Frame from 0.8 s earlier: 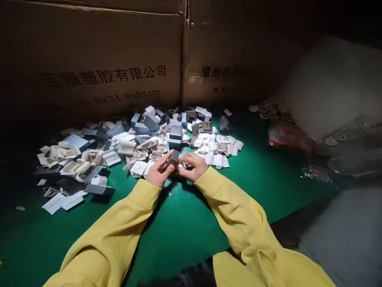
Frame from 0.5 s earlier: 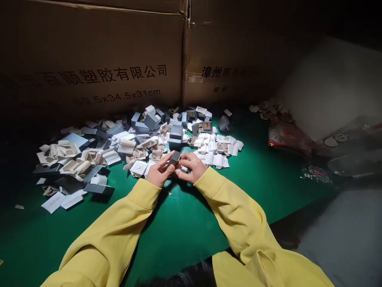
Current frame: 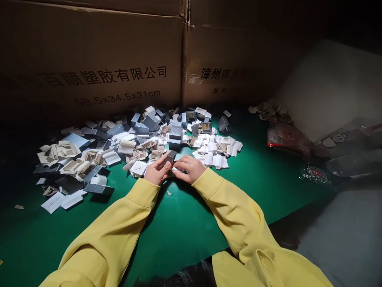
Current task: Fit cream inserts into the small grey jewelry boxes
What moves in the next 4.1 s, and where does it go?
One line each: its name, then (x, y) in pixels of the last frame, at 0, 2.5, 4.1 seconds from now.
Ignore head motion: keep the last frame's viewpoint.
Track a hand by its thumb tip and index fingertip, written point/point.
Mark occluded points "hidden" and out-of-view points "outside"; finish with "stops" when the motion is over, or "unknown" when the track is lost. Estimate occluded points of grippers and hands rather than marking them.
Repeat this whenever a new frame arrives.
small grey jewelry box: (171, 158) (158, 159) (170, 173)
right hand: (171, 172)/(171, 169) (171, 162)/(173, 164) (174, 168)/(176, 167)

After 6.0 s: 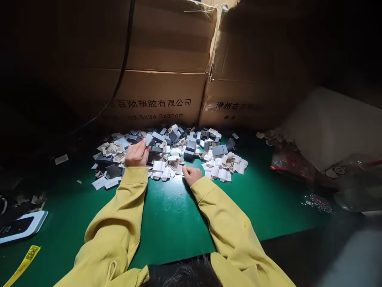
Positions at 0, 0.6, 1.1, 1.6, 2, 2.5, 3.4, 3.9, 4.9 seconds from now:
small grey hinged jewelry box: (147, 141) (188, 163) (183, 162) (181, 164) (186, 170) (186, 170) (187, 169) (188, 170) (155, 157)
flat cream lid insert: hidden hidden hidden (192, 175) (189, 168) (188, 169) (185, 171) (175, 168) (154, 161)
left hand: (149, 145)/(148, 140) (181, 168)/(178, 165) (179, 165)/(174, 161) (177, 165)/(178, 164) (182, 169)/(184, 167) (181, 169)/(184, 167) (183, 168)/(184, 168) (185, 169)/(183, 171) (148, 162)/(156, 159)
right hand: (182, 167)/(188, 177) (191, 163)/(191, 159) (185, 166)/(186, 164) (193, 161)/(192, 161) (192, 164)/(190, 164) (190, 164)/(189, 165) (186, 169)/(184, 168) (185, 169)/(189, 171) (181, 172)/(181, 169)

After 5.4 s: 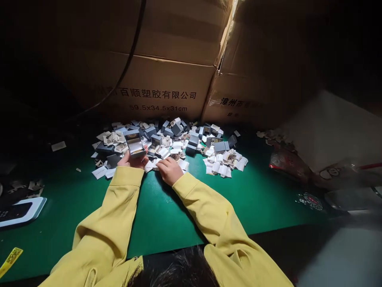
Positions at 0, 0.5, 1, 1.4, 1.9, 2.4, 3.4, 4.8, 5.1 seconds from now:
small grey hinged jewelry box: (135, 145) (142, 149) (168, 151) (174, 156) (180, 161) (183, 162) (184, 166) (165, 152) (164, 152)
flat cream lid insert: (136, 148) (142, 150) (168, 154) (173, 158) hidden hidden hidden (164, 155) (164, 155)
cream box insert: hidden (174, 159) (186, 159) (189, 157) (187, 159) (183, 163) (187, 169) (179, 174) (179, 174)
left hand: (129, 150)/(141, 143) (136, 151)/(146, 144) (165, 155)/(171, 153) (169, 156)/(175, 158) (176, 160)/(180, 158) (178, 164)/(181, 160) unknown
right hand: (157, 170)/(153, 167) (163, 165)/(164, 167) (184, 161)/(187, 154) (191, 154)/(194, 156) (191, 156)/(188, 156) (188, 157)/(184, 157) (189, 158)/(193, 159) (194, 154)/(199, 150) (195, 154)/(200, 149)

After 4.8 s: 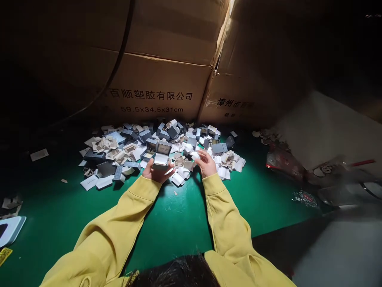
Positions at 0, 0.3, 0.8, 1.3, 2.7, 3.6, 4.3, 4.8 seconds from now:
small grey hinged jewelry box: (162, 157) (161, 157) (153, 154) (160, 156) (164, 157) (175, 160) stops
flat cream lid insert: (161, 159) (161, 160) (154, 155) (159, 158) (163, 159) hidden hidden hidden
cream padded insert: (183, 172) (183, 172) (181, 167) (179, 167) (176, 167) (181, 166) (183, 167) (185, 167)
left hand: (153, 158)/(163, 160) (153, 157)/(163, 160) (146, 155)/(156, 158) (151, 156)/(160, 158) (154, 157)/(162, 157) (175, 167)/(171, 156) stops
right hand: (193, 158)/(197, 153) (194, 158)/(198, 152) (184, 172)/(179, 166) (181, 172)/(178, 166) (179, 174)/(174, 161) (179, 164)/(180, 158) (177, 165)/(179, 159) (178, 165)/(184, 158)

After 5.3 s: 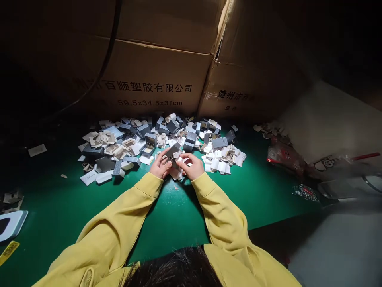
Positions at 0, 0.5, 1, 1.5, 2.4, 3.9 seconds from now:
right hand: (175, 161)/(178, 158) (173, 165)/(173, 163) (172, 169)/(172, 163) (175, 163)/(176, 162) (176, 163)/(175, 159) (174, 163)/(173, 162)

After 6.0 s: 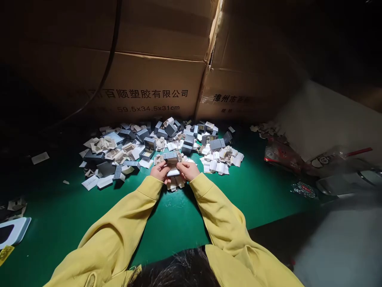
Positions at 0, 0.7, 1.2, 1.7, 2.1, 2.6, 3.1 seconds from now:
small grey hinged jewelry box: (172, 163) (171, 164) (177, 168) (180, 166) (180, 166) (177, 161) (204, 152)
left hand: (172, 165)/(174, 164) (172, 164)/(172, 161) (174, 166)/(176, 159) (178, 174)/(178, 160) (177, 175)/(179, 162) (176, 171)/(176, 157) (196, 160)/(202, 148)
right hand: (174, 163)/(179, 172) (177, 162)/(176, 164) (180, 162)/(177, 156) (178, 169)/(179, 169) (179, 169)/(177, 168) (177, 169)/(176, 154) (211, 157)/(206, 144)

